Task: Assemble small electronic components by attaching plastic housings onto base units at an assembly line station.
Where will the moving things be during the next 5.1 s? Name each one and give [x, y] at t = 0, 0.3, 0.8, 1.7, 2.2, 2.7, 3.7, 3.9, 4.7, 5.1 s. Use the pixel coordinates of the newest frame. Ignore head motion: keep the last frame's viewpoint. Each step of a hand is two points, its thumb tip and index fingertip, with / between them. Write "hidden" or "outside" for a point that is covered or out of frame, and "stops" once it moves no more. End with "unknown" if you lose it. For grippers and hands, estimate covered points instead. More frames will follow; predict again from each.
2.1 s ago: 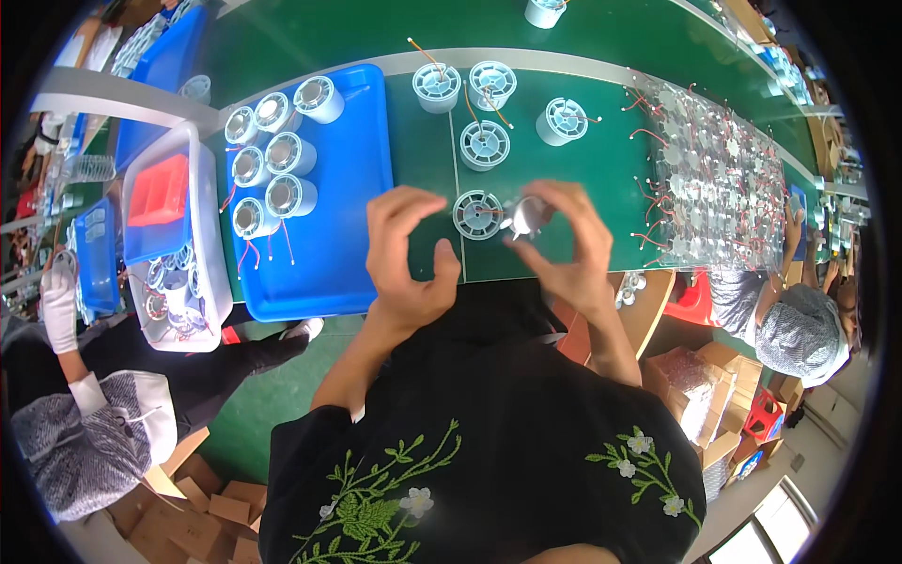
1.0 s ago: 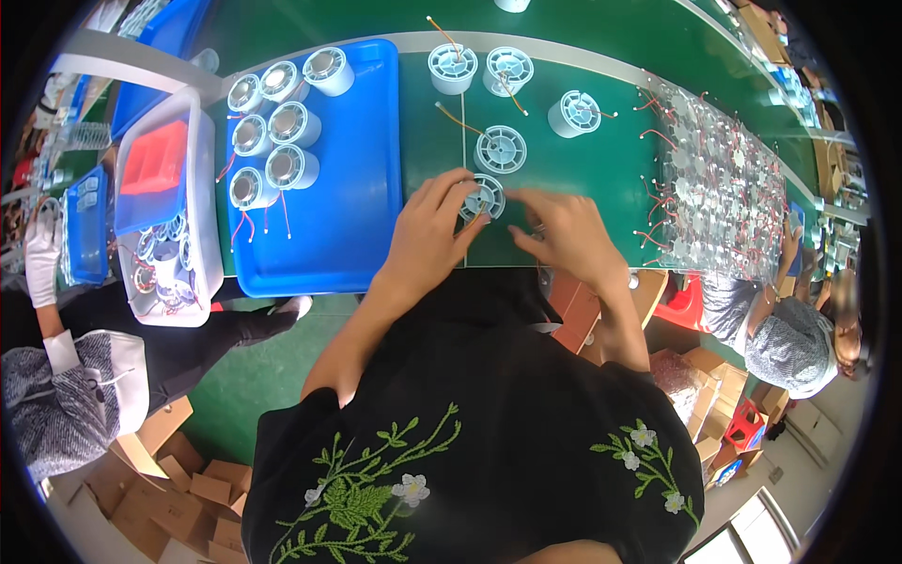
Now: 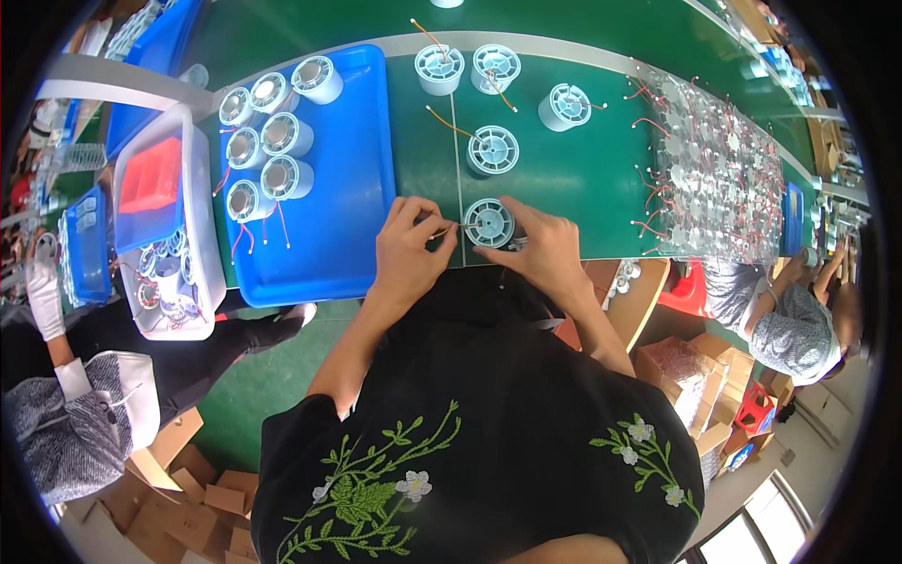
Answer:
silver motor with red wire: [517, 244] [546, 245] [525, 250] [493, 224] [491, 219] [492, 213] [493, 215] [492, 225] [496, 230] [499, 226]
left hand: [453, 234]/[448, 225] [456, 233]/[446, 209] [512, 278]/[509, 272] [455, 230]/[458, 224] [459, 223]/[457, 207] [497, 225]/[485, 191] [497, 223]/[487, 191] [500, 225]/[486, 192] [504, 238]/[495, 203] [499, 241]/[488, 201]
right hand: [483, 250]/[502, 200] [515, 253]/[524, 188] [513, 278]/[492, 205] [493, 240]/[488, 212] [496, 227]/[492, 197] [499, 216]/[505, 202] [537, 234]/[546, 224] [507, 208]/[505, 185] [503, 232]/[503, 215] [505, 227]/[503, 209]

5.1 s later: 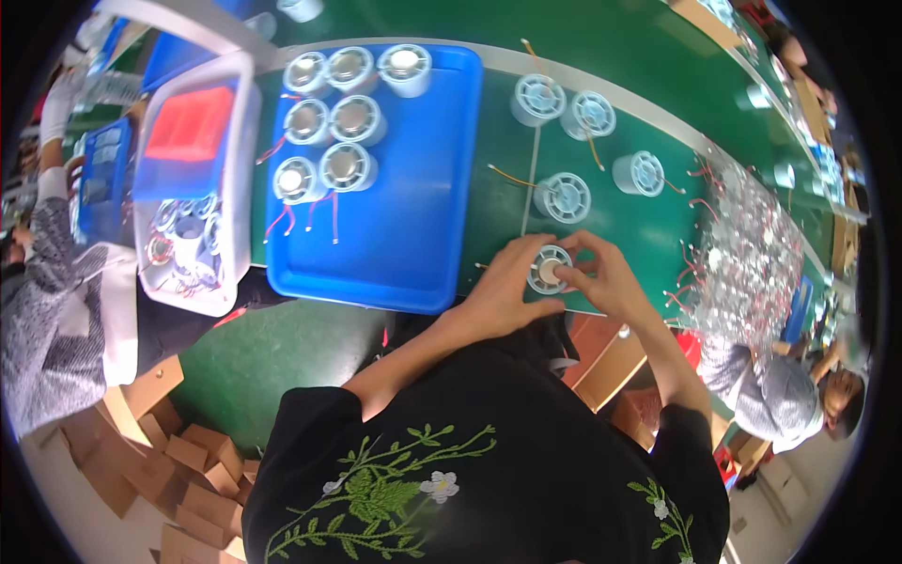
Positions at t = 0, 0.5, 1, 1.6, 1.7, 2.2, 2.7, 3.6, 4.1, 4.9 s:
light blue plastic housing: [550, 269] [416, 170] [423, 107] stops
light blue plastic housing: [299, 7] [299, 7] [287, 13] [276, 19] [275, 15] outside outside [590, 266] [622, 193] [622, 193]
light blue plastic housing: hidden hidden hidden hidden hidden [320, 2] hidden hidden [536, 219] [546, 212]
light blue plastic housing: hidden [784, 154] [784, 154] [784, 154] [784, 154] [784, 154] [784, 154] [784, 154] [721, 110] [630, 192]
silver motor with red wire: [551, 269] [416, 170] [423, 102] stops
left hand: [547, 284]/[547, 243] [431, 195]/[408, 140] [310, 3]/outside [258, 39]/outside [258, 44]/outside [334, 3]/outside outside [553, 281]/[584, 238] [533, 244]/[552, 202] [544, 236]/[545, 214]
right hand: [555, 271]/[555, 252] [505, 260]/[498, 244] [551, 267]/[546, 254] [582, 254]/[576, 247] [583, 252]/[578, 246] [588, 252]/[583, 246] [591, 253]/[586, 247] [731, 180]/[734, 172] [711, 110]/[717, 83] [595, 206]/[645, 191]

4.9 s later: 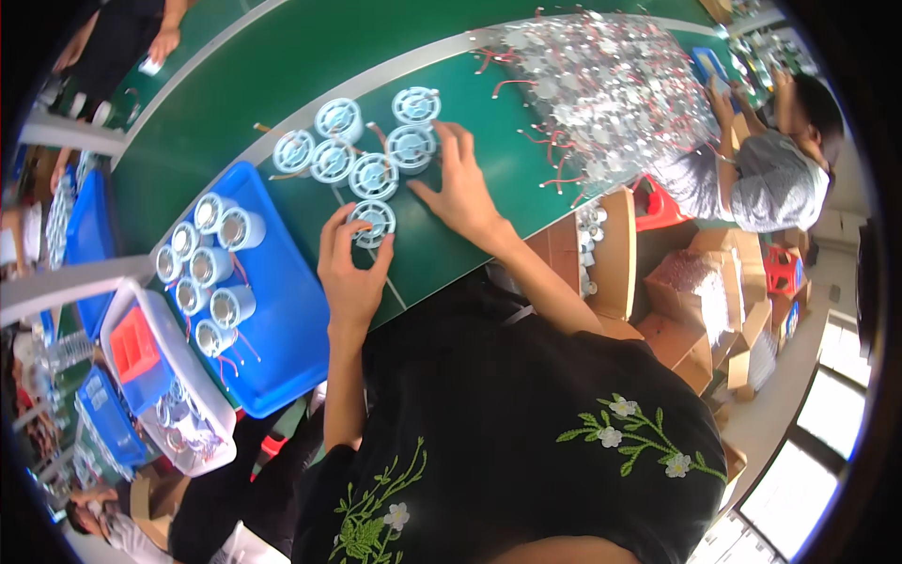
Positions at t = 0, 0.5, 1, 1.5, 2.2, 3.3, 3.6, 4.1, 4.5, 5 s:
light blue plastic housing: [371, 223] [373, 203] [377, 212] [377, 212] [398, 219] [401, 234] stops
silver motor with red wire: hidden hidden [671, 109] [680, 86] hidden [412, 241] [406, 237] stops
left hand: [387, 239]/[368, 226] [382, 221]/[366, 208] [364, 242]/[361, 238] [358, 237]/[363, 240] [363, 250]/[360, 253] [405, 264]/[410, 249] [383, 255]/[384, 245] [386, 253]/[386, 247] [378, 250]/[377, 238] [406, 236]/[395, 220]
right hand: [418, 177]/[444, 125] [638, 130]/[643, 106] [654, 104]/[660, 92] [701, 89]/[687, 69] [410, 244]/[393, 191] [426, 251]/[408, 220] [422, 253]/[405, 222] [420, 247]/[403, 223] [419, 241]/[406, 216] [408, 230]/[411, 215]

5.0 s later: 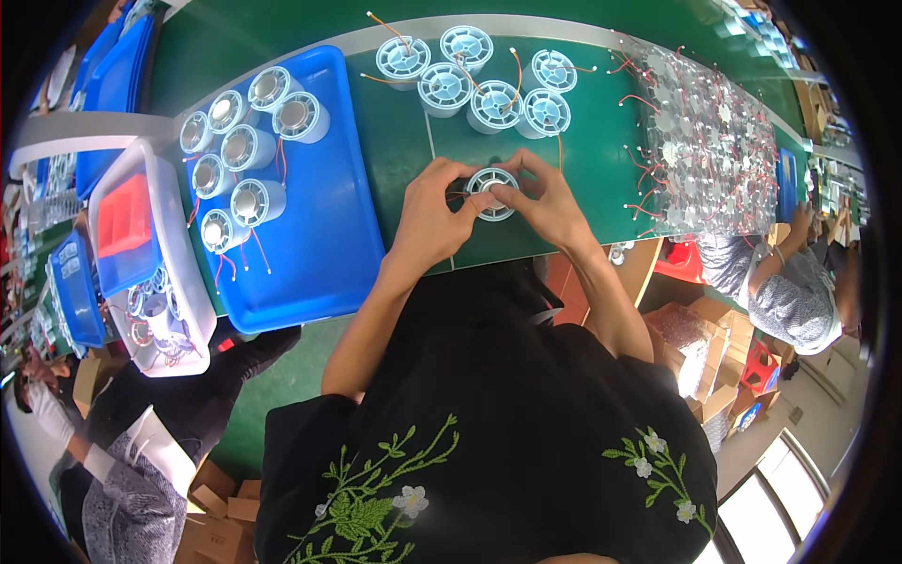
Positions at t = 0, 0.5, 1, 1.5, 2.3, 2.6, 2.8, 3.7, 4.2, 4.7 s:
light blue plastic housing: [444, 87] [444, 87] [444, 87] [444, 87] [444, 87] [444, 87] [441, 87] [459, 187] stops
light blue plastic housing: [493, 193] [495, 193] [497, 197] [373, 185] [320, 172] [304, 168] stops
silver motor with red wire: [493, 193] [495, 191] [497, 196] [371, 182] [317, 171] [299, 167] stops
silver motor with red wire: hidden hidden hidden hidden hidden hidden hidden [729, 194] [716, 152] [496, 195]
left hand: [486, 195]/[480, 175] [503, 201]/[492, 172] [503, 208]/[492, 171] [407, 207]/[362, 165] [348, 135]/[348, 102] [380, 123]/[376, 87] [440, 133]/[443, 96] [427, 213]/[425, 173] [419, 199]/[418, 178] [462, 215]/[473, 200]
right hand: [491, 191]/[497, 176] [495, 185]/[501, 172] [495, 194]/[503, 182] [503, 177]/[487, 156] [479, 231]/[469, 217] [497, 226]/[490, 213] [602, 184]/[598, 173] [714, 189]/[724, 179] [712, 155]/[716, 137] [502, 215]/[496, 200]

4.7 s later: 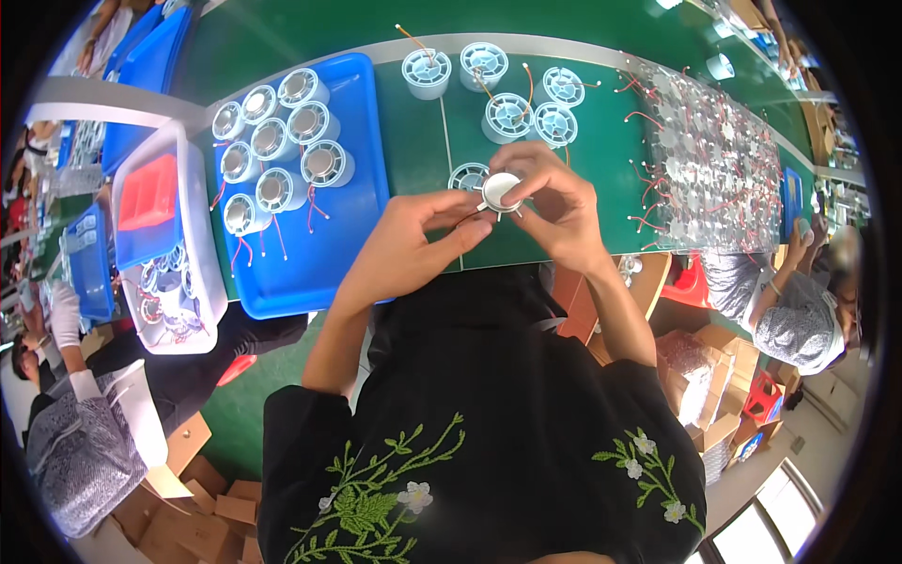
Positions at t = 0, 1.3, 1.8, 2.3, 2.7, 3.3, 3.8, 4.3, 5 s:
light blue plastic housing: [469, 182] [469, 182] [475, 192] [468, 205] [264, 283] [251, 243] stops
light blue plastic housing: [426, 72] [426, 72] [426, 72] [426, 72] [426, 72] [426, 72] [426, 89] [497, 212] [520, 227]
silver motor with red wire: [500, 192] [473, 189] [477, 193] [471, 205] [261, 276] [243, 244] stops
silver motor with red wire: hidden hidden hidden hidden hidden hidden hidden [715, 150] [614, 242]
left hand: [469, 210]/[480, 199] [443, 204]/[443, 202] [461, 200]/[454, 173] [474, 224]/[453, 177] [286, 278]/[246, 263] [344, 176]/[289, 137] [430, 108]/[428, 71] [466, 238]/[514, 215] [528, 249]/[520, 202]
right hand: [506, 213]/[501, 197] [482, 212]/[463, 184] [485, 186]/[484, 161] [477, 196]/[474, 184] [457, 224]/[447, 213] [507, 230]/[498, 219] [717, 203]/[724, 195] [707, 145]/[719, 139] [584, 231]/[581, 220]

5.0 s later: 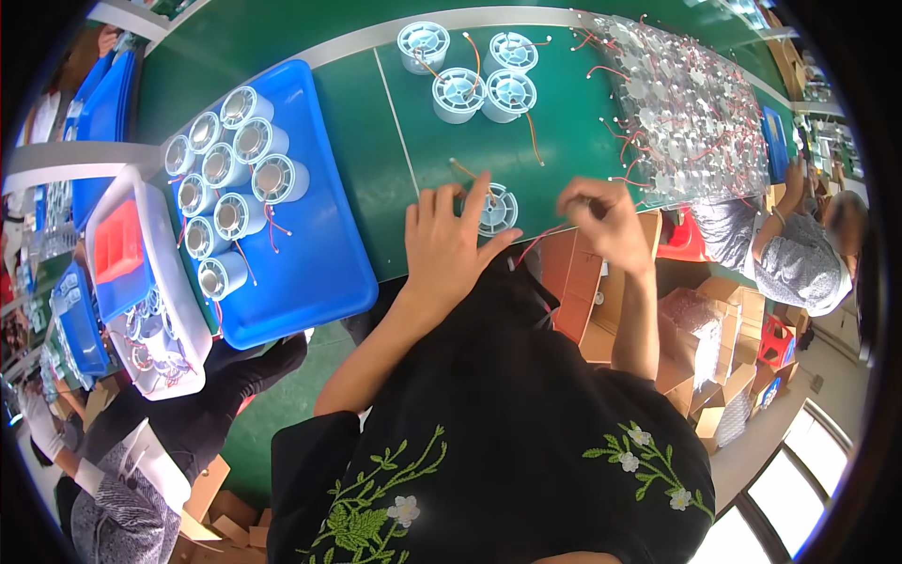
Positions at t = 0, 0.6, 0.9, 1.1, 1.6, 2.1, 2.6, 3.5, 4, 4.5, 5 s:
light blue plastic housing: [492, 209] [464, 212] [467, 227] [462, 216] stops
silver motor with red wire: [598, 209] [494, 229] [506, 231] [510, 217] [503, 244] [481, 218] [472, 213] stops
left hand: [506, 231]/[489, 182] [454, 231]/[448, 226] [417, 237]/[412, 236] [417, 242]/[415, 230] [467, 270]/[457, 209] [449, 243]/[454, 228] [434, 231]/[436, 227] [434, 231]/[432, 230] [435, 232]/[433, 230] [434, 230]/[432, 229] [463, 245]/[446, 196]
right hand: [564, 201]/[558, 191] [471, 234]/[464, 172] [485, 243]/[451, 195] [496, 235]/[468, 175] [513, 263]/[475, 195] [483, 240]/[469, 194] [473, 231]/[459, 200] stops

